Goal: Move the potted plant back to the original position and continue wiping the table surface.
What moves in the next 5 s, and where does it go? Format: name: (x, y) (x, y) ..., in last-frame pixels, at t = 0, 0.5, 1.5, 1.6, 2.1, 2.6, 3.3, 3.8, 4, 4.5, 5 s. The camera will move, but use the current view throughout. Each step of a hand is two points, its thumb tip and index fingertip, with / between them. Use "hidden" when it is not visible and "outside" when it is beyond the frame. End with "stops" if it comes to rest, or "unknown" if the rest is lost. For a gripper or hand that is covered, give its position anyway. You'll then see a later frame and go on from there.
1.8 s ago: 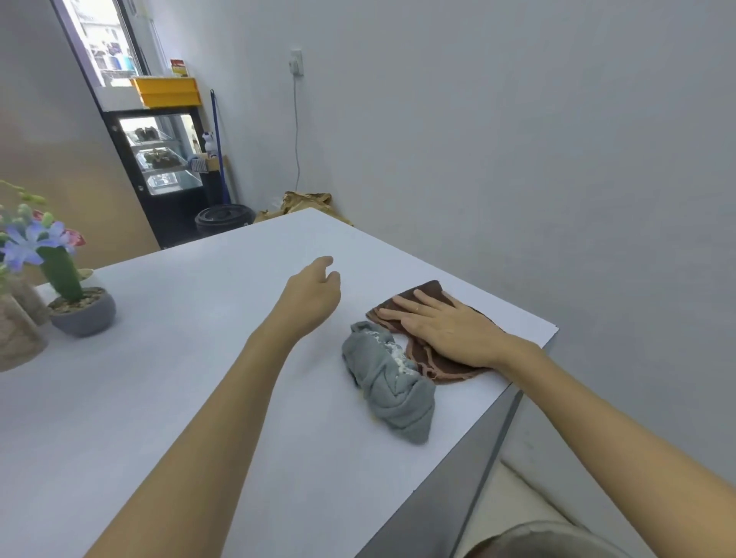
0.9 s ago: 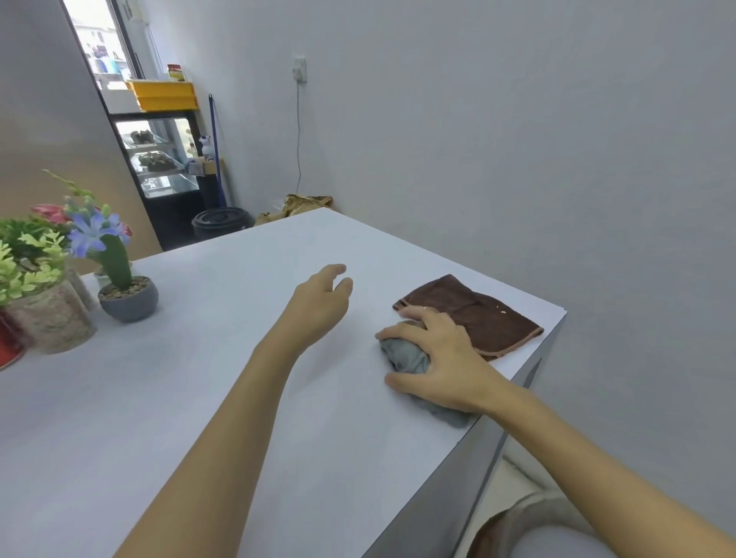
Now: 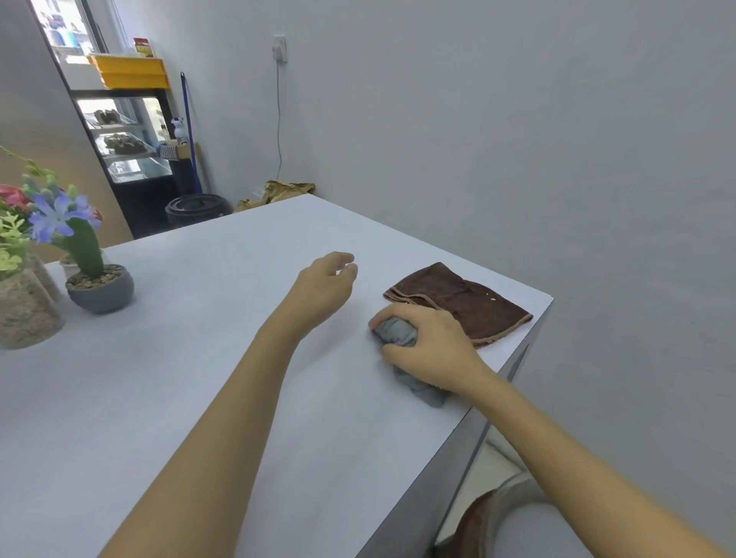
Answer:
gray rag: (407, 354) (460, 388) (516, 336) (515, 325) (481, 332) (478, 327) (474, 322) (505, 334) (492, 344) (482, 334) (511, 335)
brown cloth with tan trim: (459, 303) (459, 303) (440, 302) (438, 303) (386, 352) (378, 345) (363, 379) (360, 367) (382, 353) (386, 342) (380, 344)
left hand: (351, 263)/(353, 251) (364, 273)/(367, 262) (472, 294)/(448, 273) (478, 302)/(453, 274) (430, 327)/(394, 310) (431, 327)/(406, 297) (410, 354)/(385, 317) (412, 341)/(389, 309) (447, 331)/(416, 300) (451, 329)/(407, 298) (437, 323)/(393, 296)
right hand: (387, 349)/(368, 331) (432, 381)/(411, 369) (514, 313)/(506, 296) (518, 304)/(511, 285) (488, 317)/(482, 294) (486, 314)/(482, 292) (478, 308)/(472, 287) (511, 318)/(509, 297) (496, 328)/(491, 305) (485, 317)/(483, 293) (518, 318)/(516, 295)

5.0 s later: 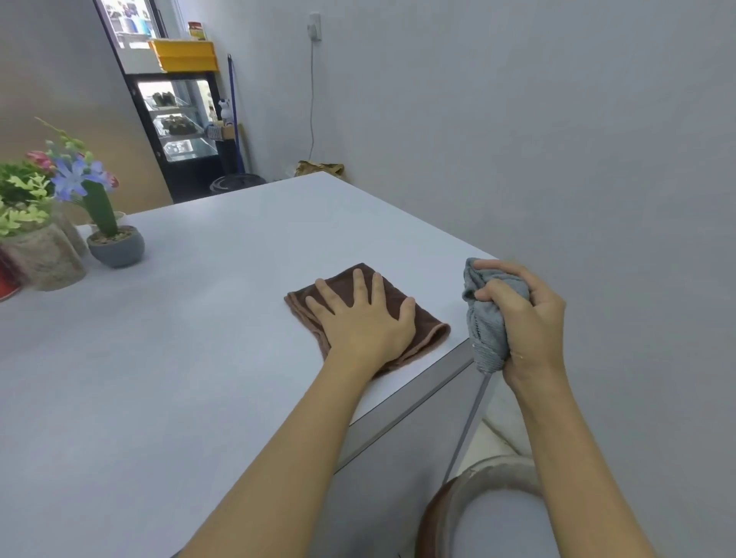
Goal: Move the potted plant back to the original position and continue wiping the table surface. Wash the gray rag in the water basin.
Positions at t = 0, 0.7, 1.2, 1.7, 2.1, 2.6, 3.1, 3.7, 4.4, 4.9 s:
gray rag: (488, 315) (542, 367) outside outside outside (571, 547) (546, 551) (544, 552) (553, 547) outside
brown cloth with tan trim: (365, 316) (389, 301) stops
left hand: (407, 297)/(372, 269) (509, 305)/(475, 281) (549, 531)/(546, 487) outside (517, 547)/(513, 549) (568, 524)/(565, 525) (522, 547)/(537, 504) (530, 504)/(557, 493) (529, 526)/(559, 516) (514, 537)/(528, 545)
right hand: (477, 294)/(474, 270) (532, 337)/(529, 314) (605, 534)/(604, 514) (555, 546)/(571, 532) outside outside/(599, 516) outside/(563, 544) outside (577, 548)/(572, 528) outside

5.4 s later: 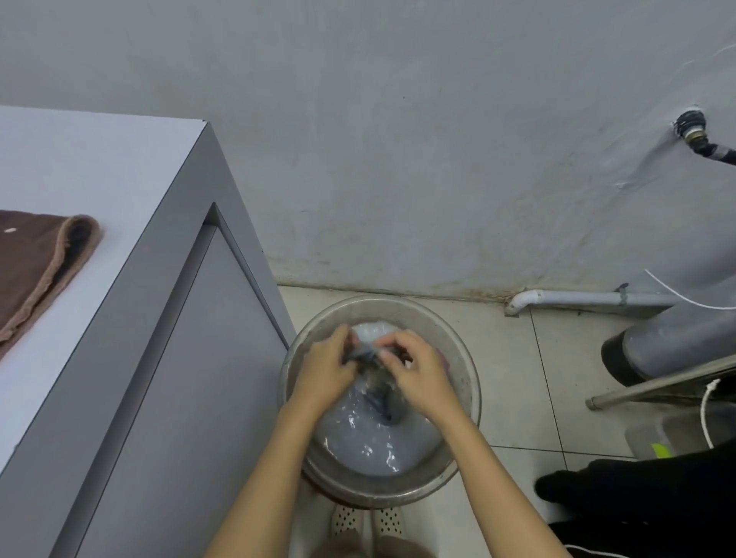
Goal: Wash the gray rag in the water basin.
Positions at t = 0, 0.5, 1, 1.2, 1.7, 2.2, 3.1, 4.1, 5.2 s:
gray rag: (375, 382) (368, 377) (369, 374) (369, 382) (376, 366) (375, 369) (386, 358) (389, 353) (381, 375)
left hand: (359, 361)/(358, 347) (350, 382)/(359, 392) (358, 367)/(358, 361) (365, 348)/(364, 355) (373, 329)/(372, 330) (366, 364)/(367, 353) (374, 325)/(370, 322) (371, 323)/(385, 305) (364, 387)/(367, 373)
right hand: (380, 352)/(371, 346) (386, 396)/(373, 387) (369, 391)/(384, 392) (386, 371)/(387, 377) (401, 339)/(401, 343) (390, 385)/(382, 394) (409, 333)/(413, 321) (409, 301)/(397, 301) (405, 370)/(403, 359)

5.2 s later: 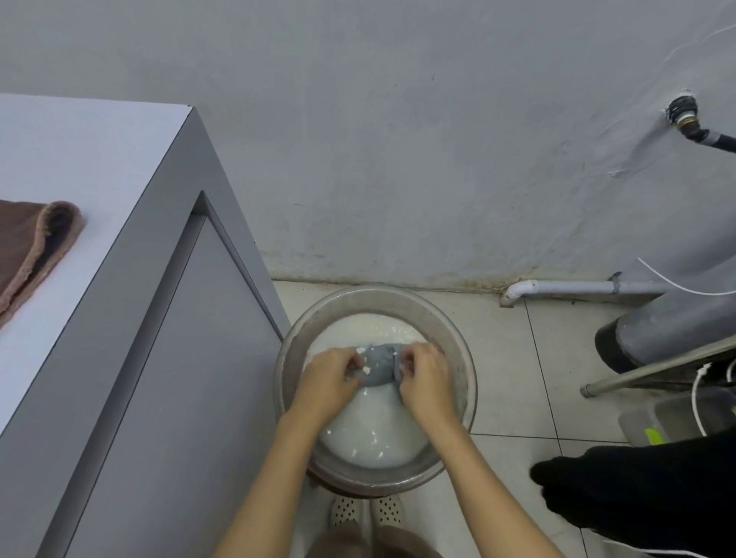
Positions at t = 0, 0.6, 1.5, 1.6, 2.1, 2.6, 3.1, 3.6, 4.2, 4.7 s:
gray rag: (377, 365) (373, 361) (378, 361) (381, 349) (364, 369) (366, 350) (366, 349) (365, 352) (367, 376) (367, 376)
left hand: (360, 377)/(363, 363) (346, 331)/(349, 335) (366, 319)/(368, 333) (369, 300)/(370, 318) (351, 367)/(345, 377) (355, 367)/(351, 377) (358, 345)/(356, 390) (361, 380)/(371, 361) (359, 330)/(360, 334) (358, 326)/(362, 317)
right hand: (401, 359)/(399, 348) (394, 350)/(422, 348) (396, 327)/(389, 324) (399, 310)/(390, 304) (401, 394)/(378, 379) (388, 370)/(385, 379) (413, 372)/(414, 376) (388, 365)/(383, 348) (415, 338)/(405, 338) (410, 338)/(397, 335)

